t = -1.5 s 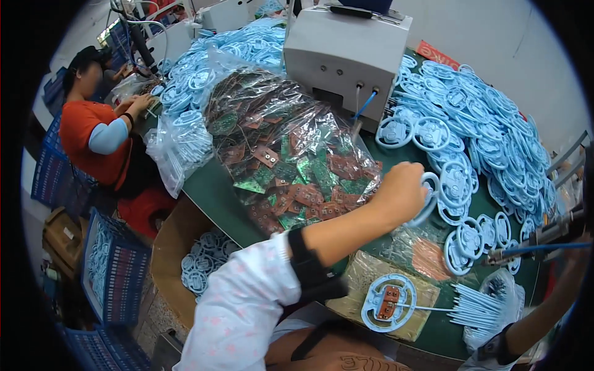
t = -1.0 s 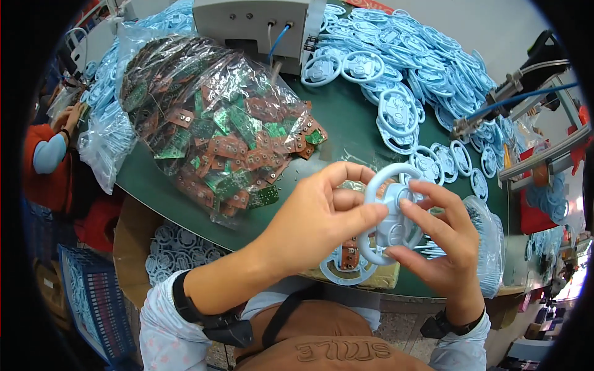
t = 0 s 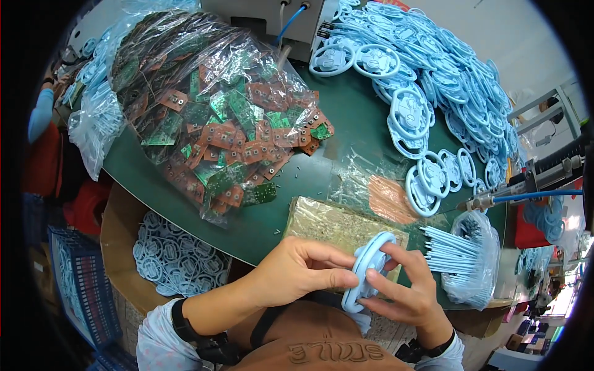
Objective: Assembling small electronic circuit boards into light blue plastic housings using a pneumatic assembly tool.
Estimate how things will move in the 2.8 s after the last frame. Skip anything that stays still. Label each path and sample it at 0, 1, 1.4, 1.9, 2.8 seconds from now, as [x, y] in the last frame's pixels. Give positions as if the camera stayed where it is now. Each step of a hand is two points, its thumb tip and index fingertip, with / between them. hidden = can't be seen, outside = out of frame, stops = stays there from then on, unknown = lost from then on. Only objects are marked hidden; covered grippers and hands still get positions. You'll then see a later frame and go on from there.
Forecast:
pneumatic screwdriver: [548, 172] [548, 172] [540, 130] [470, 282] [459, 333]
light blue wheel back housing: [360, 273] [356, 248] stops
thin light blue rod: hidden [306, 329] [239, 286] hidden hidden
left hand: [352, 278]/[361, 262] [337, 277]/[371, 224] [317, 275]/[373, 225] [333, 275]/[376, 224] [338, 267]/[378, 223]
right hand: [366, 297]/[363, 273] [385, 275]/[389, 256] [562, 138]/[547, 102] unknown

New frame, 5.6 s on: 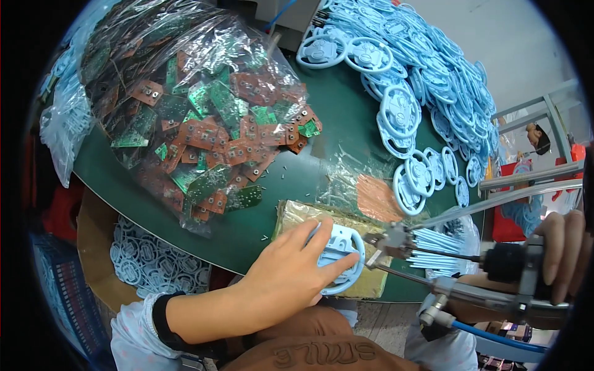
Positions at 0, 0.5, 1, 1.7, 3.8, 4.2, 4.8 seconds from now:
pneumatic screwdriver: [501, 264] [448, 236] [475, 282] [437, 233] [474, 233] [457, 231] [485, 213]
light blue wheel back housing: [334, 258] [336, 260] [331, 259] [326, 261] [335, 260] [338, 262] [324, 277]
thin light blue rod: hidden [278, 322] [306, 313] [305, 316] hidden hidden hidden
left hand: [312, 291]/[355, 254] [318, 292]/[344, 239] [315, 278]/[330, 212] [313, 275]/[325, 220] [325, 292]/[341, 263] [329, 293]/[341, 273] [309, 314]/[328, 282]

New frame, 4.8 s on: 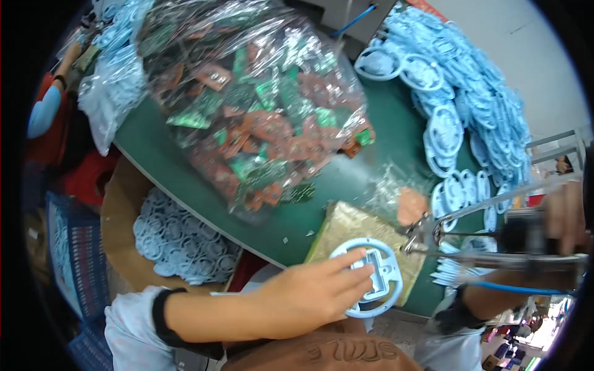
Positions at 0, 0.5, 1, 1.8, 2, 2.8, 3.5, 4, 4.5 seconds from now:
pneumatic screwdriver: [515, 237] [514, 241] [567, 184] stops
light blue wheel back housing: hidden hidden hidden hidden hidden [393, 255] [370, 264] [371, 268] [373, 269]
brown circuit board: hidden hidden hidden [351, 265] [354, 266] [377, 283] [351, 288] stops
thin light blue rod: hidden hidden hidden hidden hidden hidden [409, 268] [400, 279] [395, 279]
left hand: [344, 310]/[369, 281] [308, 234]/[314, 225] [325, 212]/[327, 207] [347, 274]/[354, 267] [350, 273]/[355, 267] [367, 279]/[380, 271] [343, 286]/[354, 284] [336, 286]/[352, 287] [343, 288]/[357, 288]

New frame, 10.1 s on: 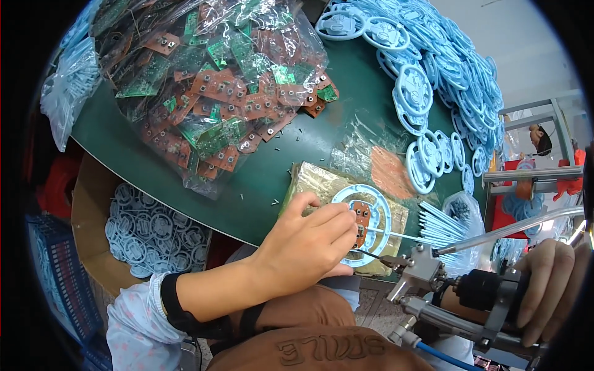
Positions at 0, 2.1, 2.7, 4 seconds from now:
pneumatic screwdriver: [478, 290] [538, 101] [538, 101] [543, 128]
light blue wheel back housing: [360, 225] [357, 234] [360, 250] [361, 218]
light blue wheel front cover: [414, 90] [391, 227] [392, 248] hidden
left hand: [344, 273]/[352, 231] [355, 230]/[360, 215] [364, 267]/[356, 248] [325, 242]/[379, 193]

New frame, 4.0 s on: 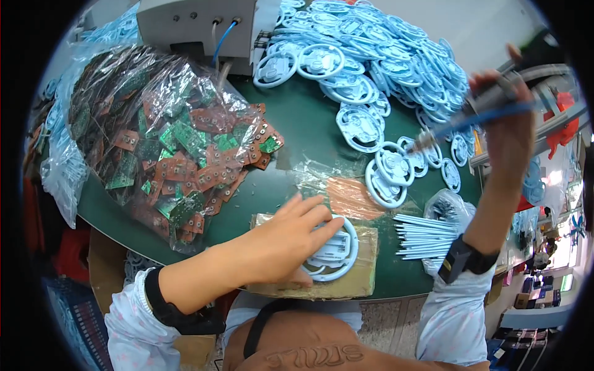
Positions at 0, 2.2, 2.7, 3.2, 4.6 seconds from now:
pneumatic screwdriver: [497, 96] hidden [270, 318] [419, 265] [304, 206]
light blue wheel back housing: [328, 248] [315, 257] [315, 256] [301, 256] [301, 261]
left hand: [300, 274]/[339, 221] [298, 283]/[331, 232] [298, 285]/[331, 232] [293, 293]/[331, 264] [297, 300]/[314, 241]

